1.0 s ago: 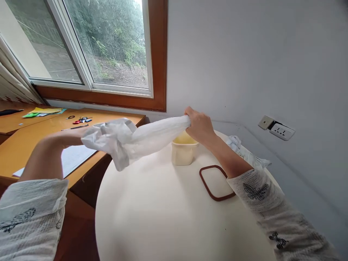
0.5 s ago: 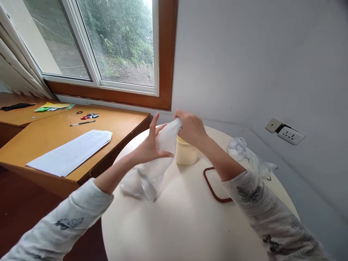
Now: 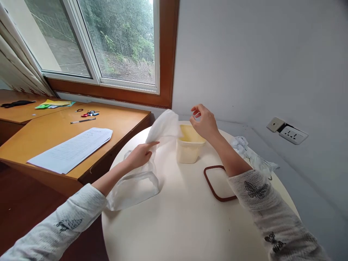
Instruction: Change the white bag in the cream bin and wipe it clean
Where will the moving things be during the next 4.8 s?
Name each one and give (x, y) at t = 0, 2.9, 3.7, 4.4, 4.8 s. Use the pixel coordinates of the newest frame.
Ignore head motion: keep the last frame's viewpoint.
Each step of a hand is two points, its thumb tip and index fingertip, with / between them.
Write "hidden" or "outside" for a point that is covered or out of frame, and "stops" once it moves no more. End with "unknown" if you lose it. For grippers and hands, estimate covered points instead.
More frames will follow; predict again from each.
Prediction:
loose white plastic bag: (146, 165) (144, 151) stops
knotted white plastic bag: (252, 156) (243, 146) (214, 178) (202, 172) (199, 166)
left hand: (149, 153)/(159, 143) (186, 148)/(171, 129) (205, 146)/(206, 139) (203, 148)/(198, 153) (199, 142)/(193, 149)
right hand: (193, 119)/(191, 114) (254, 142)/(252, 137) (232, 149)/(222, 145) (220, 143)/(219, 143) (202, 148)/(208, 152)

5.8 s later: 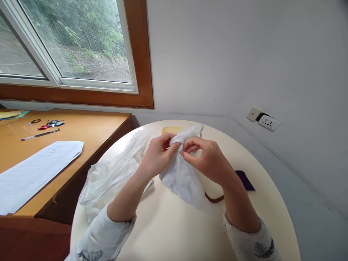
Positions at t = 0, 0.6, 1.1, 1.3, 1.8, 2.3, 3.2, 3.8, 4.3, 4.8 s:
knotted white plastic bag: (182, 173) (177, 162) (177, 166) (177, 165) (176, 168) (168, 168) (172, 163) (175, 166) (170, 168) (169, 168)
left hand: (182, 142)/(182, 143) (175, 137)/(169, 147) (173, 136)/(171, 143) (174, 140)/(178, 133) (169, 147)/(180, 143) (169, 144)/(174, 139) (171, 143)/(171, 146) (172, 140)/(170, 140) (171, 143)/(168, 140) (168, 141)/(174, 136)
right hand: (184, 153)/(184, 153) (182, 150)/(180, 143) (184, 152)/(180, 151) (187, 152)/(182, 152) (188, 156)/(181, 157) (181, 157)/(176, 144) (185, 146)/(182, 148) (185, 144)/(180, 140) (176, 150)/(178, 148) (178, 150)/(187, 150)

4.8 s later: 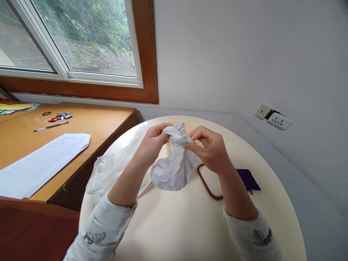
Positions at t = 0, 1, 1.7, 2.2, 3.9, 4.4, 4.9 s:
knotted white plastic bag: (174, 163) (176, 165) (176, 165) (177, 164) (195, 103) (187, 124) (184, 127)
left hand: (173, 136)/(180, 130) (175, 135)/(172, 126) (175, 138)/(170, 148) (178, 138)/(176, 146) (178, 81)/(180, 83) (180, 104)/(180, 107) unknown
right hand: (184, 144)/(193, 145) (191, 150)/(192, 151) (197, 144)/(199, 143) (193, 146)/(192, 145) (273, 117)/(277, 110) (206, 130)/(203, 118) (196, 136)/(188, 128)

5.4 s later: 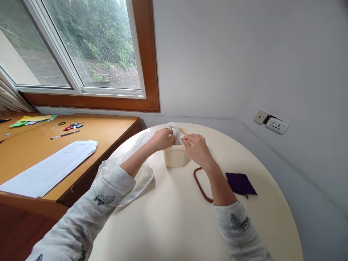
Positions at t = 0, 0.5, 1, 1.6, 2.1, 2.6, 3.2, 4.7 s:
knotted white plastic bag: (177, 136) (175, 133) (174, 146) (172, 162) (167, 150) (160, 136) (175, 131) (158, 165)
small cream plastic bin: (176, 154) (172, 156) (166, 176) (163, 178) stops
right hand: (184, 141)/(180, 141) (177, 151)/(176, 147) (178, 177)/(180, 180) (167, 147)/(170, 142) (176, 136)/(175, 136) (178, 118)/(179, 121) (204, 117)/(205, 114) (168, 180)/(192, 131)

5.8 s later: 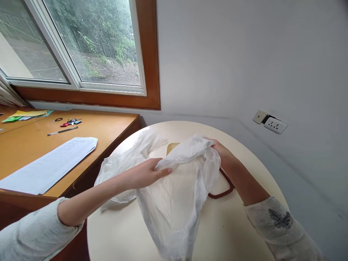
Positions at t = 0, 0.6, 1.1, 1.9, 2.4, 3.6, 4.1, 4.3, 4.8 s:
knotted white plastic bag: (179, 185) (179, 155) (158, 176) (174, 172) (176, 161) (179, 164) (179, 169) (180, 171) (184, 173)
left hand: (171, 170)/(168, 173) (167, 141)/(168, 144) (138, 158)/(128, 163) (178, 151)/(180, 156) (168, 121)/(171, 128) (161, 133)/(154, 140) (167, 158)/(165, 167) (167, 166)/(159, 173) (156, 156)/(154, 160)
right hand: (200, 145)/(203, 147) (207, 154)/(201, 151) (223, 129)/(224, 124) (213, 152)/(211, 139) (188, 170)/(188, 155) (207, 140)/(204, 139) (201, 156)/(199, 157) (205, 160)/(202, 162) (217, 160)/(215, 154)

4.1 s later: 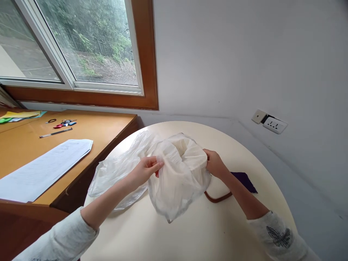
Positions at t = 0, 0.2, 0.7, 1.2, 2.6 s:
left hand: (165, 163)/(163, 173) (165, 171)/(156, 179) (154, 161)/(151, 165) (175, 147)/(166, 157) (148, 133)/(141, 147)
right hand: (201, 159)/(199, 161) (205, 163)/(202, 166) (217, 163)/(215, 157) (204, 161)/(197, 155) (214, 152)/(213, 159)

